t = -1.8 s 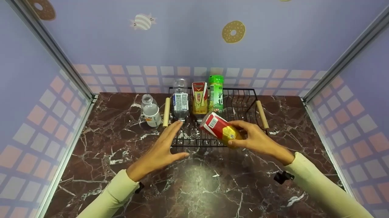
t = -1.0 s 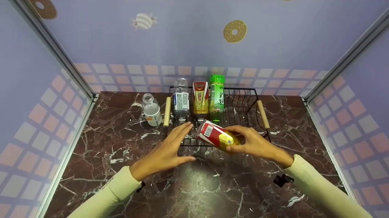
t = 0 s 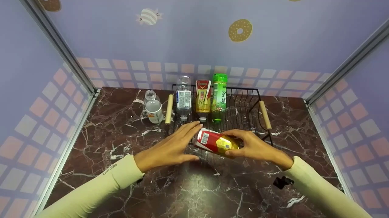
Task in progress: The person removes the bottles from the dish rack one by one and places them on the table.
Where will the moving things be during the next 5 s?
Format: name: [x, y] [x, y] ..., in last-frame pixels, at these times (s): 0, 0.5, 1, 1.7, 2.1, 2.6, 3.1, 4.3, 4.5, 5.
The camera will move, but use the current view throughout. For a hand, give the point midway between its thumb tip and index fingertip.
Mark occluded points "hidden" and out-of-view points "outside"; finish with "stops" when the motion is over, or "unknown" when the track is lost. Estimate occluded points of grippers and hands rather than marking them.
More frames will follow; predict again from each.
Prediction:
red and yellow labeled tea bottle: [218, 143] [216, 146] [216, 148] [214, 149] [213, 148] [210, 147] [205, 144] [186, 133] [182, 132] [174, 128]
left hand: [199, 139] [207, 142] [209, 147] [209, 150] [207, 148] [203, 147] [196, 145] [180, 137] [177, 135] [170, 132]

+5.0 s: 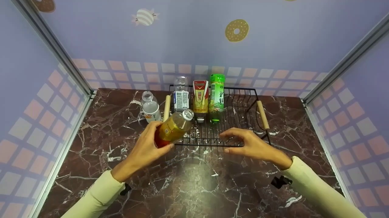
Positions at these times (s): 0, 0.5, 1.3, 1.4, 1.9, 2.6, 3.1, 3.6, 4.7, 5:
red and yellow labeled tea bottle: [172, 130] [159, 126] [146, 124] [145, 124] [138, 123] [134, 120] [134, 119] [133, 117] [130, 118] [130, 118]
left hand: [167, 133] [157, 129] [144, 128] [143, 128] [138, 127] [134, 123] [132, 120] [133, 119] [129, 118] [126, 119]
right hand: [221, 141] [221, 141] [222, 141] [222, 141] [222, 139] [224, 134] stops

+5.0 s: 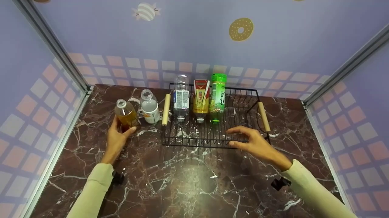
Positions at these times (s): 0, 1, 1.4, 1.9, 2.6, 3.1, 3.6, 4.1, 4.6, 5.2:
left hand: [124, 117] [130, 131] [141, 133] [150, 132] [160, 129] [164, 127] [168, 126] stops
right hand: [226, 136] [227, 135] [229, 133] [229, 133] [229, 131] [229, 131] [230, 128] [230, 127] [230, 126] [230, 123]

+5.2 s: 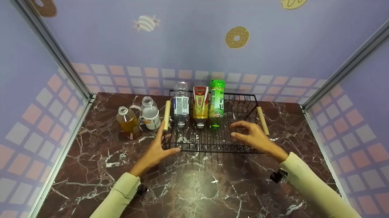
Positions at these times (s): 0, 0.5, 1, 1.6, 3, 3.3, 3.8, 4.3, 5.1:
green tea bottle: [216, 103] [216, 103] [216, 103] [216, 103] [217, 103] [216, 102] [220, 100] [227, 101] [232, 107]
right hand: [229, 128] [232, 122] [230, 116] [223, 111] [217, 106] [217, 105] [220, 104] [227, 106] [233, 113]

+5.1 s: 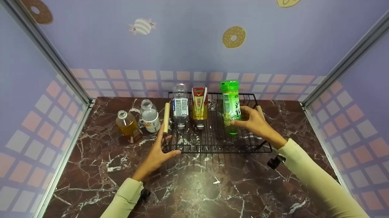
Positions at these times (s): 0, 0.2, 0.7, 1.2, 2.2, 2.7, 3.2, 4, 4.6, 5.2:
green tea bottle: [231, 107] [232, 107] [236, 110] [235, 113] [233, 117] [229, 121] [226, 124] [221, 132] [221, 135] [222, 136]
right hand: [233, 112] [234, 114] [238, 116] [237, 121] [237, 124] [234, 129] [233, 128] [231, 131] stops

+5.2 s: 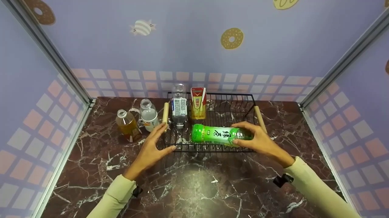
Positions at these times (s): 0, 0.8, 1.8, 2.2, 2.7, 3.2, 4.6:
green tea bottle: [220, 135] [219, 136] [219, 137] [218, 138] [217, 138] [216, 141] [212, 142]
left hand: [170, 134] [176, 137] [184, 138] [189, 138] [192, 138] [193, 141] [207, 142]
right hand: [231, 131] [230, 133] [229, 135] [228, 136] [227, 136] [226, 137] [219, 138]

